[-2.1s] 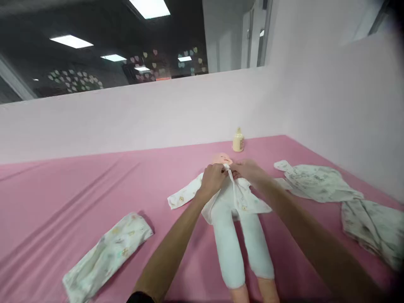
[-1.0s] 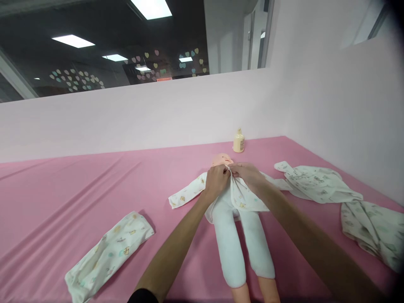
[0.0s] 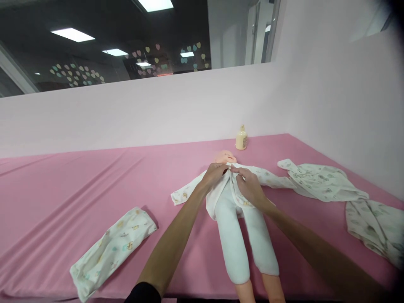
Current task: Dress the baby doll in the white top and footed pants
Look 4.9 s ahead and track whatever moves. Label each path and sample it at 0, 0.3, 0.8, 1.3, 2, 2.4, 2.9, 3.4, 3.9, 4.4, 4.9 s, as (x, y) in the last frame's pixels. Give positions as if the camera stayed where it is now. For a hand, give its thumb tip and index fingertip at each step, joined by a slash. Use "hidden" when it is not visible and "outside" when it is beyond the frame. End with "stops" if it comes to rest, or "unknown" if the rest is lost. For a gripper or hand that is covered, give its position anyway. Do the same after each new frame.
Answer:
left hand: (229, 168)/(221, 174) (229, 167)/(221, 174) (231, 168)/(227, 174) (231, 168)/(230, 175) (222, 184)/(222, 188) (229, 188)/(230, 190) (233, 190)/(235, 189) (235, 191)/(238, 191) (235, 190)/(238, 195) (234, 189)/(238, 191) (235, 190)/(238, 196)
right hand: (240, 177)/(229, 171) (240, 178)/(231, 166) (237, 180)/(231, 169) (235, 181)/(229, 168) (244, 195)/(238, 194) (257, 198)/(249, 196) (253, 191)/(249, 192) (243, 194)/(236, 193) (243, 196)/(236, 191) (242, 204)/(235, 190) (243, 204)/(236, 190)

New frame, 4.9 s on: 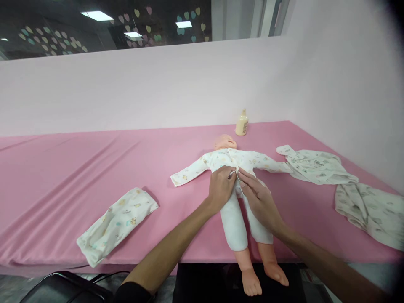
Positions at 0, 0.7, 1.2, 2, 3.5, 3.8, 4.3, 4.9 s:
left hand: (235, 172)/(237, 177) (233, 172)/(238, 176) (233, 168)/(235, 175) (232, 168)/(234, 175) (232, 169)/(229, 177) (233, 167)/(231, 176) (228, 199)/(225, 188) (214, 156)/(214, 160)
right hand: (243, 184)/(236, 172) (243, 185)/(235, 172) (246, 188)/(233, 176) (249, 189)/(235, 175) (241, 180)/(234, 172) (240, 183)/(233, 171) (265, 199)/(259, 183) (250, 157)/(256, 166)

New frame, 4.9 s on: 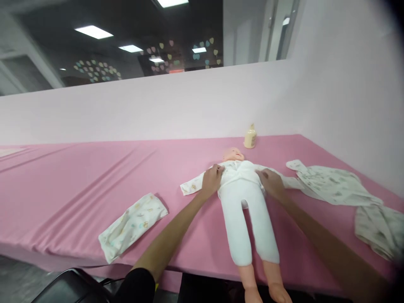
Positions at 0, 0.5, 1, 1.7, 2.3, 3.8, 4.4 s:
white printed baby pants: (133, 225) (133, 225) (133, 225) (136, 223) (173, 285) hidden hidden
left hand: (221, 167)/(221, 171) (218, 190)/(215, 201) (216, 177)/(214, 186) (128, 246)/(137, 222) (169, 254)/(172, 238) (214, 239)/(206, 235) unknown
right hand: (256, 170)/(263, 178) (263, 199)/(265, 204) (262, 188)/(262, 191) (270, 192)/(271, 193) outside/(247, 273) (294, 221)/(265, 204) (249, 267)/(242, 232)

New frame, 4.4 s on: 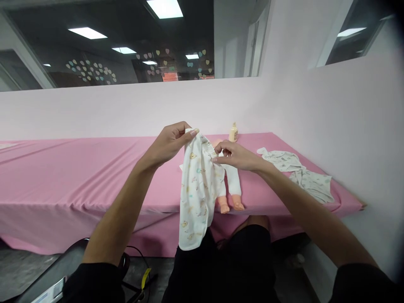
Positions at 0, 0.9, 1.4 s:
white printed baby pants: (199, 185) (220, 186) (229, 195)
left hand: (197, 132)/(193, 141) (216, 147)/(212, 149) (230, 148)/(226, 149)
right hand: (214, 161)/(214, 156) (242, 157)/(239, 153) (232, 156)/(239, 158)

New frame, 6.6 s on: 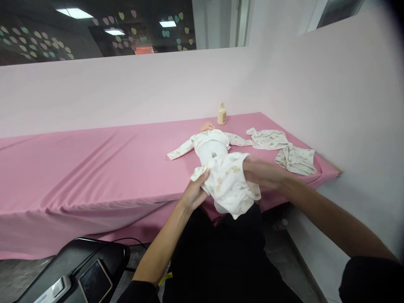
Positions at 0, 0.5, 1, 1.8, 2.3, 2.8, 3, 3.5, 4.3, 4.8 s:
white printed baby pants: (229, 183) (222, 203) (204, 201) (190, 204) (201, 207) (214, 210) (219, 200) stops
left hand: (211, 171)/(216, 164) (208, 188)/(210, 184) (189, 194)/(187, 188) (163, 208)/(166, 200) unknown
right hand: (228, 166)/(225, 171) (222, 174)/(223, 182) (205, 173)/(211, 158) (205, 167)/(210, 159) (206, 166)/(213, 158) unknown

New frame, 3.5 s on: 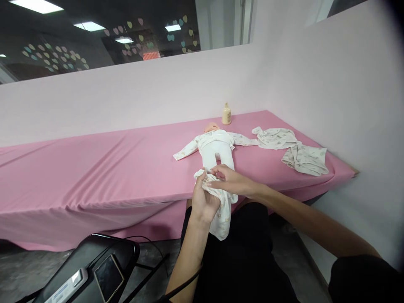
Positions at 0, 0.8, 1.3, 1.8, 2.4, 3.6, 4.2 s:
baby doll: (217, 149) (215, 149) (216, 149) (215, 149) (216, 149) (212, 149) (207, 149)
white printed baby pants: (221, 205) (219, 203) (220, 202) (218, 205) (219, 195) (204, 185) (200, 185)
left hand: (208, 171)/(212, 166) (213, 173)/(219, 168) (214, 173)/(215, 165) (217, 175)/(221, 170) unknown
right hand: (208, 182)/(209, 176) (211, 180)/(208, 180) (214, 193)/(212, 184) unknown

